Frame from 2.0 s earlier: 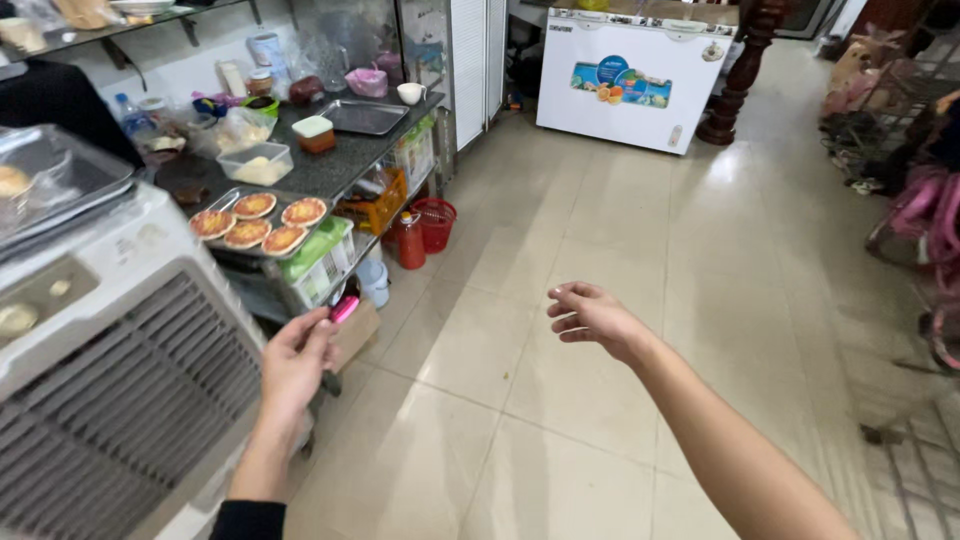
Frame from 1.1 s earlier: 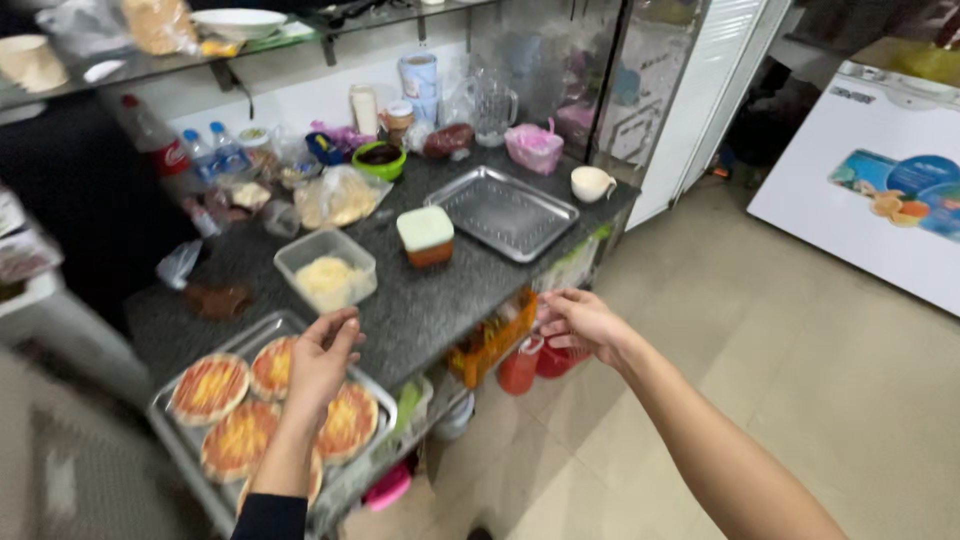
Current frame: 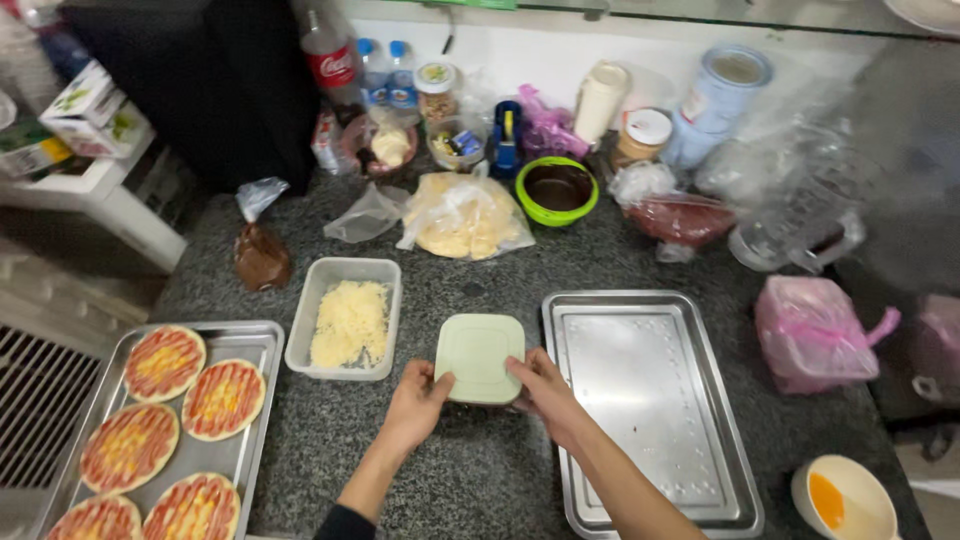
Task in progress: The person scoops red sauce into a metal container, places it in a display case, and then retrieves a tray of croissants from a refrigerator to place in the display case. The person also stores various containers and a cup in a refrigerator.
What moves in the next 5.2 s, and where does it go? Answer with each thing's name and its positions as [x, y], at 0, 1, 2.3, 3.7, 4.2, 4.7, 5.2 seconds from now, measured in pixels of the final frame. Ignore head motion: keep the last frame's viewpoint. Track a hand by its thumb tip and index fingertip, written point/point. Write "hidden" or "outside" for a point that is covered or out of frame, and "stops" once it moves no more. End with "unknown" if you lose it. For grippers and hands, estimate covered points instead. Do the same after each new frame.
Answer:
sauce container with pale green lid: [480, 360] [422, 285] outside outside outside outside outside
piping bag of chocolate: [261, 252] [259, 237] outside hidden hidden hidden outside
left hand: [458, 365]/[445, 363] [298, 241]/[213, 208] outside unknown
right hand: [506, 353]/[520, 368] [450, 277]/[463, 277] outside outside outside outside outside

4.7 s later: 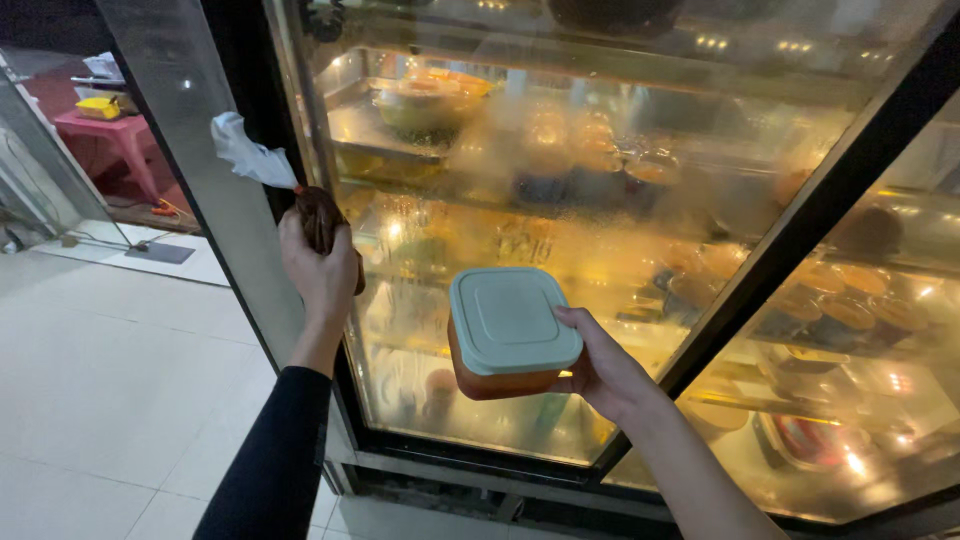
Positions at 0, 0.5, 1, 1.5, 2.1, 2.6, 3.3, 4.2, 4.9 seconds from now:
sauce container with pale green lid: [511, 332] [518, 318] [515, 217] [553, 235] [670, 382] [548, 364] [408, 336] outside outside
piping bag of chocolate: [321, 228] [392, 253] [415, 10] outside outside hidden hidden hidden hidden
black-framed sliding glass door: [540, 233] [608, 220] [726, 157] [726, 157] [717, 243] [608, 256] [504, 245] [535, 273] [535, 273]
black-framed sliding glass door: [825, 360] [825, 360] [825, 360] [825, 360] [825, 360] [825, 360] [825, 360] [825, 360] outside
left hand: [342, 218]/[318, 201] [398, 243]/[387, 217] outside outside [604, 253]/[605, 245] [465, 245]/[459, 238] [306, 228]/[305, 220] outside outside
right hand: [564, 308]/[538, 315] [574, 298]/[549, 305] [589, 205]/[553, 215] [626, 235]/[592, 243] [736, 386]/[694, 383] [599, 368]/[576, 368] [462, 342]/[450, 345] outside outside

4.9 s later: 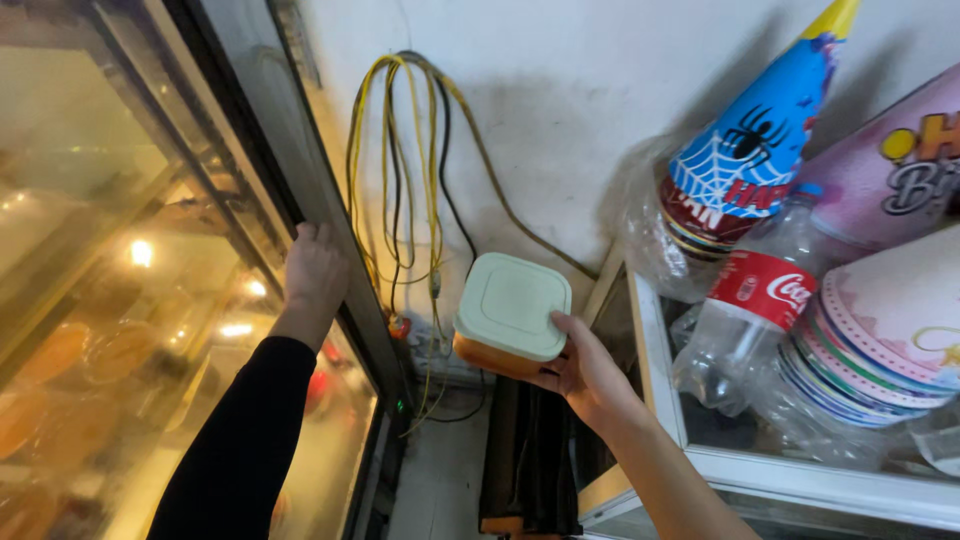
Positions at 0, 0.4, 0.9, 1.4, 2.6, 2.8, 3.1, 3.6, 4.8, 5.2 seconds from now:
sauce container with pale green lid: [511, 314] [463, 311] [351, 411] [216, 502] outside outside outside hidden hidden hidden
black-framed sliding glass door: [142, 300] [110, 374] outside outside outside outside outside outside [162, 290] hidden
left hand: [340, 269]/[329, 257] [308, 324]/[293, 315] [253, 510]/[215, 510] [200, 526]/[193, 536] [247, 494]/[205, 487] outside outside [108, 459]/[34, 419] [320, 208]/[277, 131] [690, 361]/[701, 323]
right hand: [561, 318]/[535, 322] [504, 302]/[481, 313] [385, 379]/[376, 386] [304, 447]/[311, 427] [285, 415]/[270, 422] [207, 434]/[177, 449] [206, 424]/[173, 440] [373, 320]/[347, 321] [538, 324]/[516, 316] [855, 512]/[825, 504]

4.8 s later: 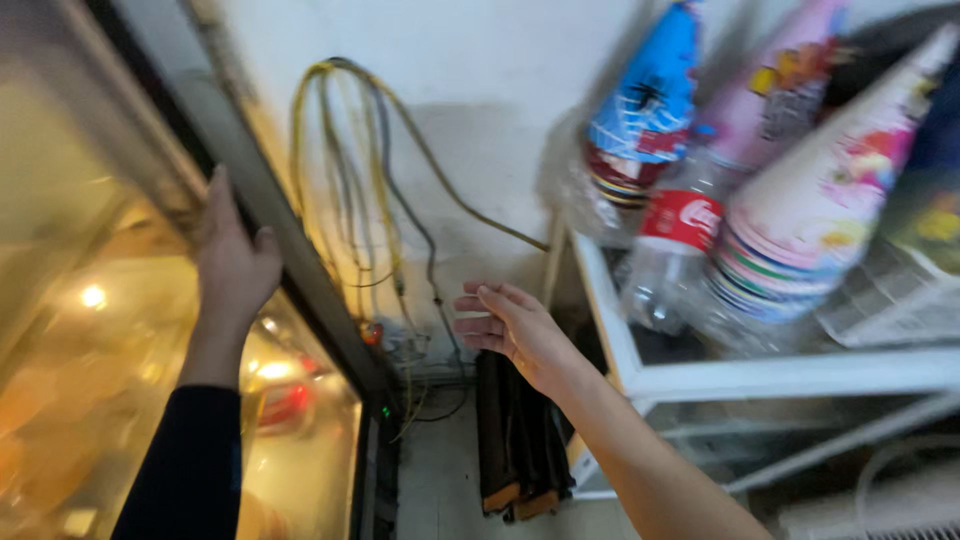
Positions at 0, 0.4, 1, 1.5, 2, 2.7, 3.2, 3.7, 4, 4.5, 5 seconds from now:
left hand: [265, 217]/[210, 149] [610, 286]/[614, 251] unknown
right hand: [489, 290]/[469, 289] [763, 384]/[742, 385] unknown

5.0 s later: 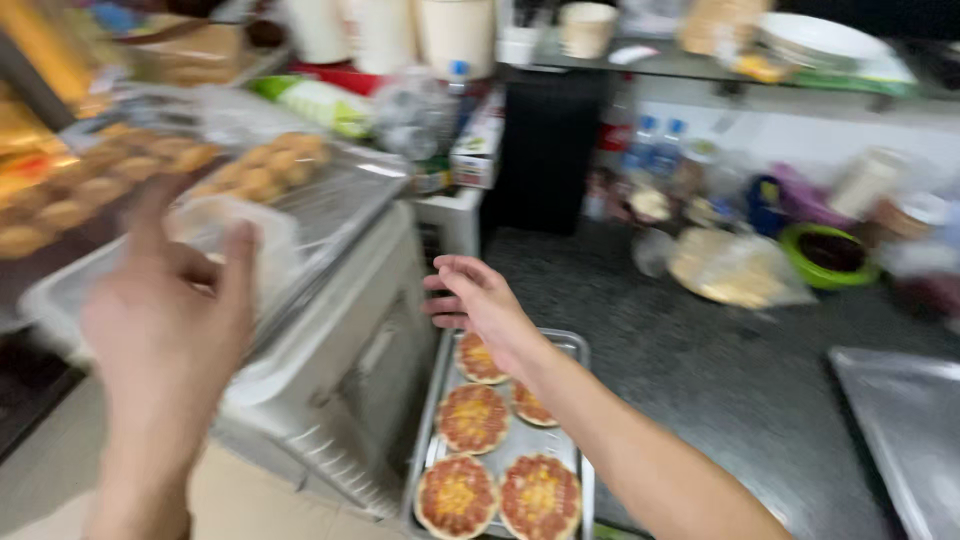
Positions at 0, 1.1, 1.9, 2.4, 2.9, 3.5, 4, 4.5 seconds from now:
cream cup with egg yolk: hidden outside outside [693, 419] outside outside outside outside
left hand: [247, 241]/[172, 196] [866, 473]/[832, 419] outside/[949, 429] [690, 448]/[655, 413] outside outside outside outside
right hand: [448, 270]/[437, 263] outside outside [734, 423]/[733, 453] outside outside outside outside

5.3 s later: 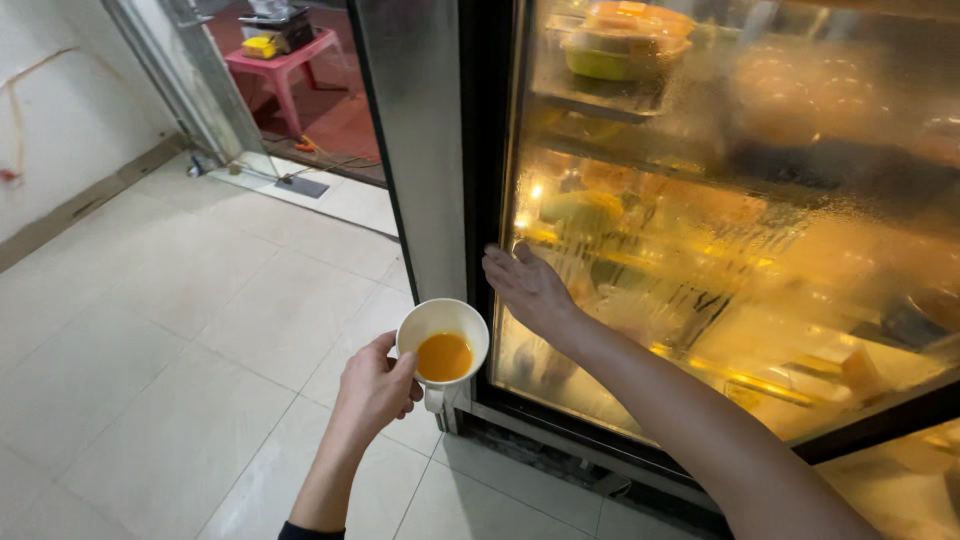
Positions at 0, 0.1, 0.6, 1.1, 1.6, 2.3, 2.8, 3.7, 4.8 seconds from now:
cream cup with egg yolk: [442, 343] [449, 339] [586, 305] [700, 238] hidden hidden hidden hidden hidden
black-framed sliding glass door: [705, 240] [717, 244] [908, 287] [908, 287] [907, 252] [709, 223] [647, 252] hidden hidden
left hand: [408, 354]/[406, 334] [416, 346]/[417, 327] [560, 298]/[560, 292] [707, 222]/[693, 243] [609, 227]/[609, 222] [429, 238]/[432, 198] [502, 327]/[521, 306] unknown
right hand: [518, 292]/[495, 271] [533, 299]/[507, 273] [666, 351]/[693, 308] [736, 360]/[734, 333] [664, 333]/[659, 299] [508, 298]/[504, 241] [548, 365]/[559, 363] unknown

